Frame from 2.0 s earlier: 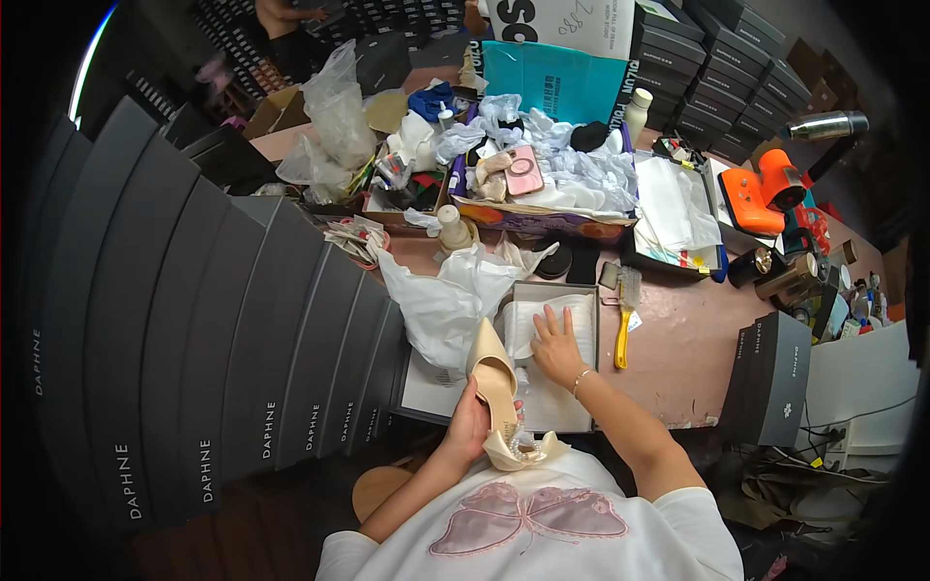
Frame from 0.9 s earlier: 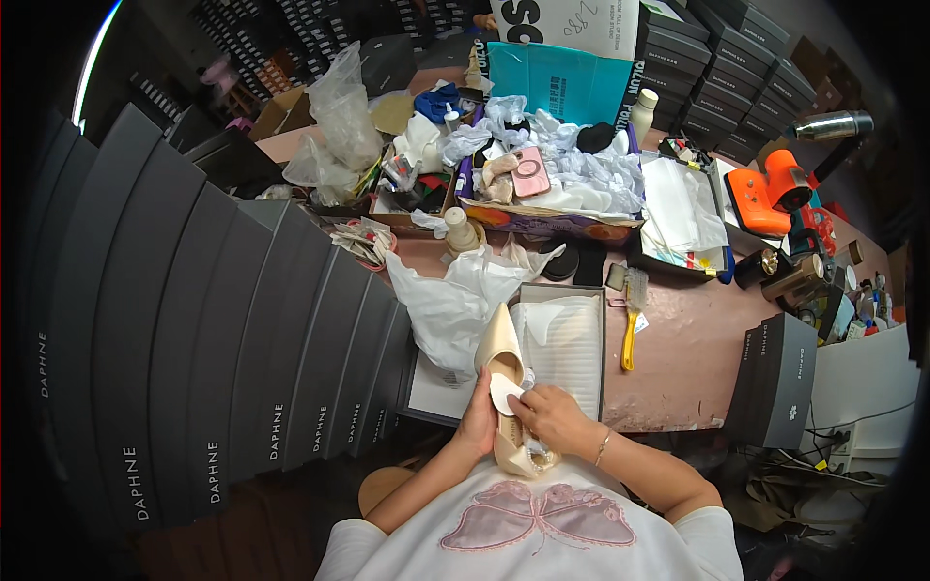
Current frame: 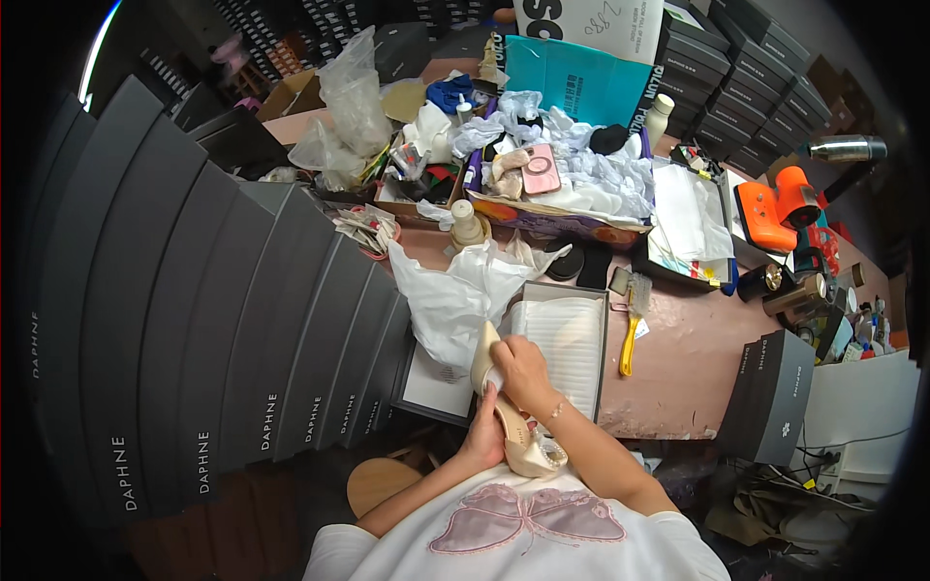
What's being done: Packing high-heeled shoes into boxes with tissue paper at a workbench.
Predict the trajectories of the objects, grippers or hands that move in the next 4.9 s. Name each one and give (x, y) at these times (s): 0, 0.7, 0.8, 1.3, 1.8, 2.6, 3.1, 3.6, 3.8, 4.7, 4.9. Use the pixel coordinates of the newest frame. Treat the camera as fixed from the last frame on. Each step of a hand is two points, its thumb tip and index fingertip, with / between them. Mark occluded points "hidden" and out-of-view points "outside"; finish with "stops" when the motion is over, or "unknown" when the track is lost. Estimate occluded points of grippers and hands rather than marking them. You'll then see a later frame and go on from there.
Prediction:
cream high-heeled shoe: (507, 414) (505, 409) (509, 402) (526, 393) (574, 376) (687, 401) (639, 391) (681, 401) (743, 362) (589, 407) (601, 397)
cream high-heeled shoe: hidden hidden hidden hidden hidden hidden (572, 361) (577, 369) (611, 331) (531, 395) (546, 388)
crumpled tissue wad: (493, 376) (499, 390) (503, 379) (524, 352) (602, 361) (735, 369) (669, 369) (709, 383) hidden hidden hidden
white ribbed packing sheet: (565, 349) (565, 349) (565, 349) (565, 349) (565, 349) (581, 366) (639, 356) stops
left hand: (487, 383)/(518, 382) (479, 373)/(513, 375) (487, 376)/(515, 376) (526, 362)/(551, 389) (576, 353)/(597, 362) (551, 381)/(547, 361) (564, 447)/(567, 441) (561, 372)/(574, 366) (582, 372)/(589, 361) (521, 367)/(546, 371) (531, 363)/(558, 367)
right hand: (496, 370)/(493, 345) (502, 398)/(511, 378) (504, 395)/(516, 372) (529, 348)/(547, 307) (595, 415)/(594, 395) (671, 433)/(683, 410) (636, 422)/(637, 400) (666, 416)/(672, 399) (703, 399)/(703, 388) (608, 371)/(573, 383) (621, 362)/(582, 376)

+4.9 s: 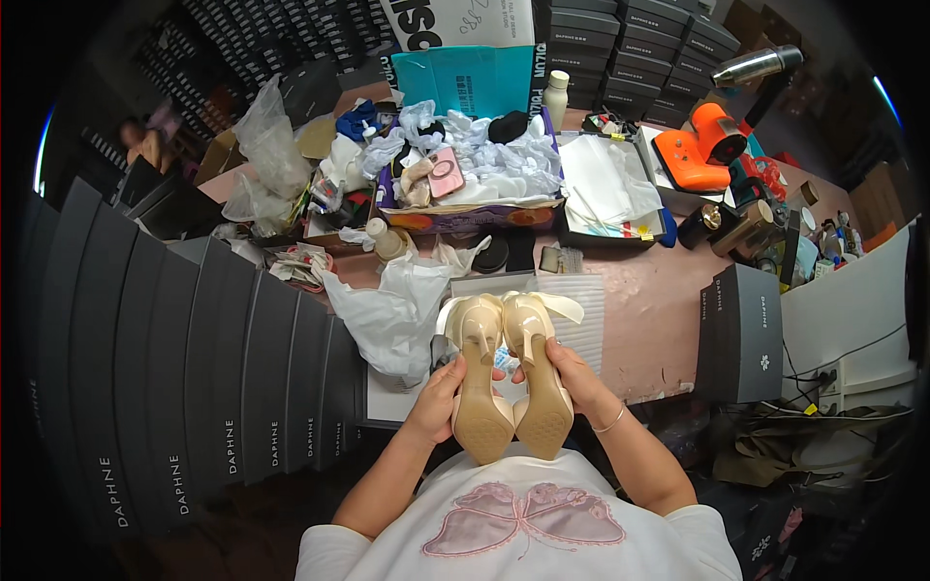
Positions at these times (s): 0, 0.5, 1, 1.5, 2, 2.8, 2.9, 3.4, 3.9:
cream high-heeled shoe: (538, 375) (625, 356) (615, 347) stops
cream high-heeled shoe: (481, 378) (500, 365) (475, 350) (493, 368) (549, 369) (563, 358) (565, 354) (532, 407) (528, 453)
white shoe dust bag: (381, 325) (381, 325) (381, 325) (381, 325) (369, 319) (375, 326) (375, 326) (372, 350) (374, 346)
left hand: (458, 356)/(488, 356) (496, 360)/(513, 355) (468, 372)/(439, 331) (494, 379)/(497, 364) (412, 323)/(396, 310) (330, 290)/(319, 272) (382, 383)/(368, 368) (390, 373)/(381, 359) (423, 375)/(417, 365)
right hand: (550, 336)/(517, 360) (613, 353)/(618, 356) (515, 428)/(516, 365) (518, 456)/(506, 398) (599, 399)/(566, 377) (628, 363)/(591, 355) (629, 358)/(592, 351) (606, 389)/(567, 377) (589, 466)/(550, 448)

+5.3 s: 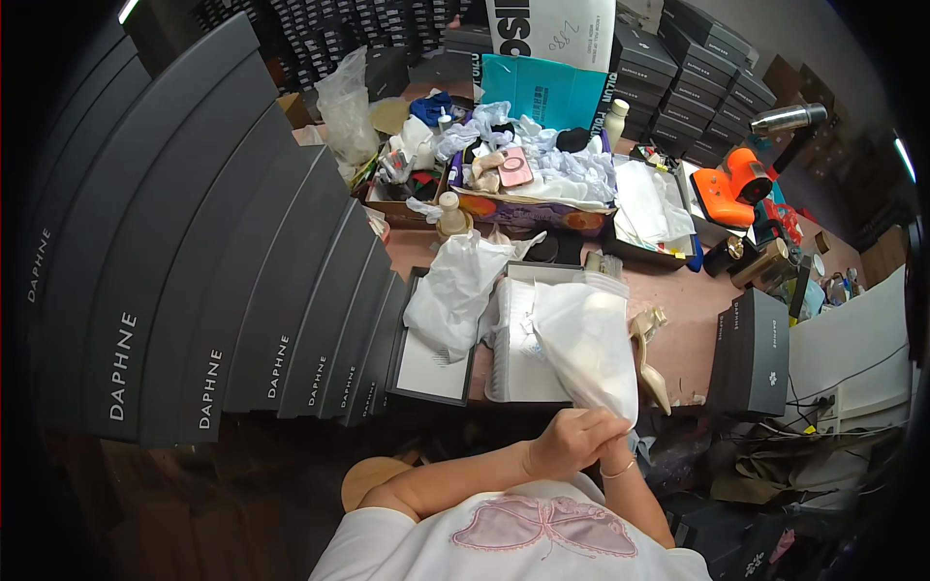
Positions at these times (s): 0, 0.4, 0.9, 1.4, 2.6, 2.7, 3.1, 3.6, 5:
cream high-heeled shoe: (648, 357) (648, 357) (648, 357) (648, 357) (648, 357) (648, 357) (653, 345) (590, 281) (545, 327)
cream high-heeled shoe: (593, 349) (612, 357) (574, 295) (653, 355) (524, 336) (544, 337) hidden hidden hidden
white shoe dust bag: (587, 346) (608, 353) (561, 294) (653, 354) (510, 347) (541, 350) (529, 384) hidden hidden
white shoe dust bag: (455, 290) (455, 290) (455, 290) (455, 290) (455, 290) (455, 290) (455, 290) (455, 290) (463, 315)
left hand: (612, 437)/(625, 423) (534, 368)/(532, 357) (589, 350)/(553, 318) (550, 335)/(546, 333) (555, 396)/(552, 389) (550, 388)/(551, 382) (550, 369)/(549, 346) (583, 336)/(580, 321) (431, 333)/(432, 315)
right hand: (613, 385)/(603, 361) (580, 392)/(580, 358) (642, 349)/(639, 329) (632, 373)/(638, 356) (532, 382)/(537, 372) (547, 380)/(551, 367) (643, 390)/(655, 376) (637, 352)/(636, 315) (602, 320)/(561, 325)

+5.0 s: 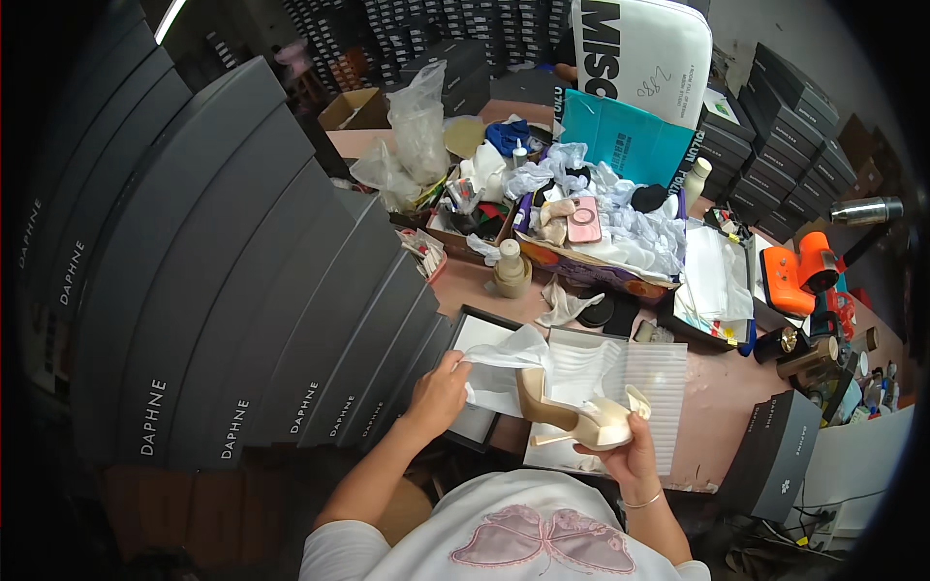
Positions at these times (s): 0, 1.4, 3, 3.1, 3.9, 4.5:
cream high-heeled shoe: (575, 415) (590, 353) hidden hidden hidden hidden
white shoe dust bag: (501, 370) (526, 369) hidden hidden hidden hidden
gray shoebox base: (578, 399) (578, 399) (545, 389) (566, 406) (781, 446) (785, 447)
gray DAPHNE shoebox lid: (477, 385) (477, 385) (600, 403) (573, 398) (815, 454) (817, 457)
left hand: (465, 386)/(470, 369) (513, 408)/(509, 389) (546, 431)/(537, 411) (540, 421)/(532, 403) (625, 506)/(635, 475) (493, 503)/(490, 475)
right hand: (635, 413)/(595, 405) (506, 453)/(503, 427) (626, 417)/(630, 407) (602, 410)/(611, 402) (821, 476)/(838, 454) (155, 425)/(132, 428)

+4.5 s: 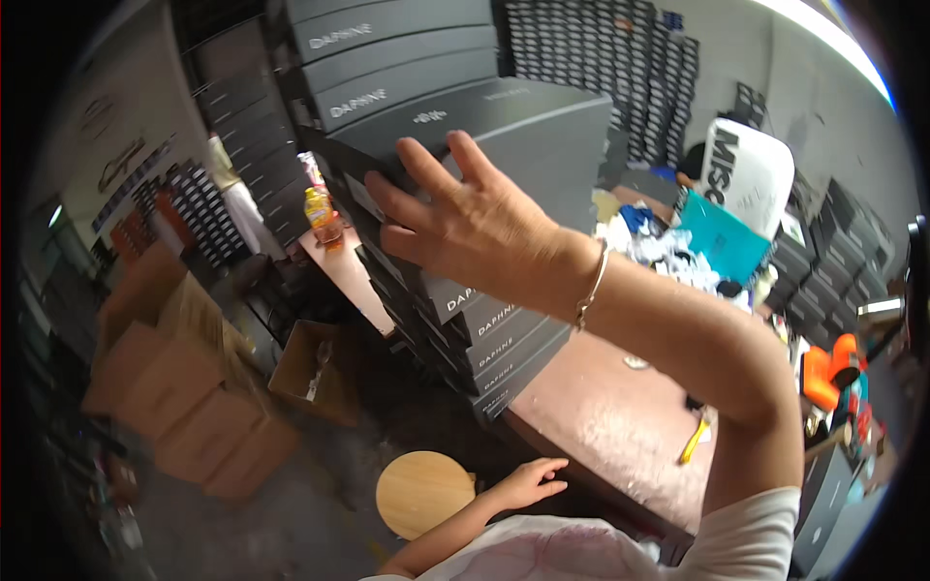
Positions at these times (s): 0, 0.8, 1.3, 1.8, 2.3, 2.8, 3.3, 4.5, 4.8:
gray shoebox base: (798, 502) (808, 486) (808, 486) (808, 486) (808, 486) (808, 486) hidden hidden hidden
gray shoebox base: (501, 196) (646, 429) (669, 398) stops
gray DAPHNE shoebox lid: (465, 116) (656, 417) (675, 379) (631, 351) stops
white ribbed packing sheet: hidden hidden hidden (678, 402) (734, 374) stops
shoe in white dust bag: hidden hidden hidden (647, 393) (657, 426) (721, 460) (730, 445) stops
cream high-heeled shoe: hidden hidden hidden hidden hidden hidden (629, 441) (638, 413) (644, 387)
white shoe dust bag: hidden hidden hidden hidden hidden hidden (629, 445) (632, 411) (641, 382)
left hand: (563, 485)/(565, 461) (580, 430)/(582, 439) (593, 417)/(590, 416) (608, 462)/(610, 452) (616, 475)/(630, 447) (619, 483)/(629, 467) (571, 479)/(574, 475) (621, 429)/(609, 385) (612, 405)/(617, 402)
right hand: (429, 237)/(391, 229) (628, 503)/(637, 475) (679, 440)/(671, 442) (674, 469)/(678, 464) (645, 428)/(663, 403) (724, 469)/(741, 446) (566, 443)/(567, 414) (621, 437)/(629, 434) (650, 403)/(660, 398)

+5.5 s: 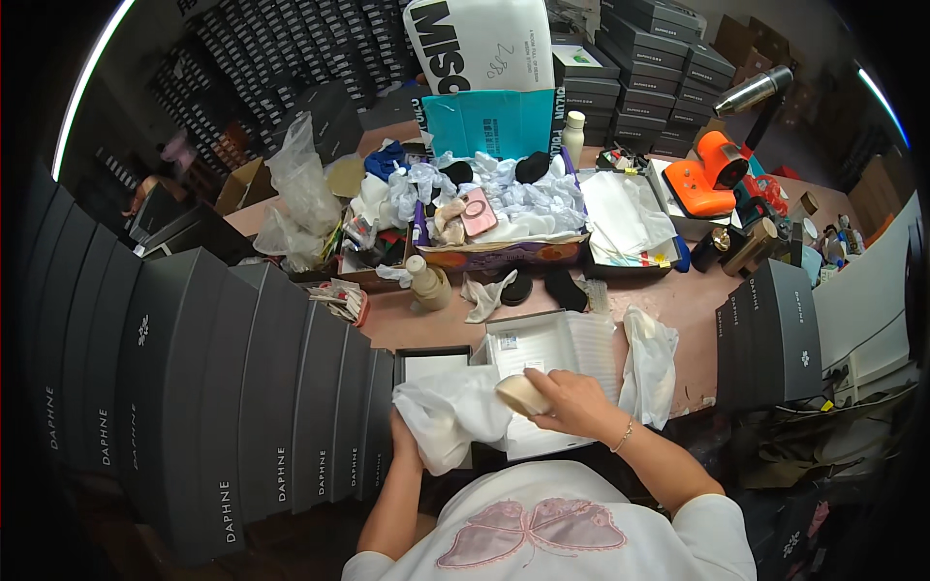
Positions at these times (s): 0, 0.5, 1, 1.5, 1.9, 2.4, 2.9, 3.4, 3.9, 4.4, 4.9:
cream high-heeled shoe: (501, 398) (539, 365) (486, 423) (512, 432) (505, 428) (503, 431) (504, 429) (498, 430) (494, 421) (493, 433) (490, 436)
white shoe dust bag: (450, 414) (445, 393) (430, 401) stops
white foam toe insert: hidden hidden hidden hidden hidden (497, 417) (540, 372) (538, 365) (533, 350) stops
left hand: (406, 394)/(423, 388) (444, 393)/(431, 363) (455, 387)/(505, 398) (462, 410)/(505, 405) (468, 410)/(496, 403) (472, 411)/(493, 406) (469, 405)/(502, 403) (459, 408)/(496, 408) (454, 369)/(470, 363) (459, 370)/(464, 365) (463, 376)/(462, 358)
right hand: (537, 419)/(530, 371) (584, 386)/(590, 352) (509, 396)/(501, 378) (499, 422)/(500, 404) (496, 428)/(496, 400) (491, 438)/(499, 406) (509, 425)/(506, 404) (542, 396)/(548, 379) (460, 418)/(468, 399) (450, 417)/(451, 388) (462, 453)/(457, 411)

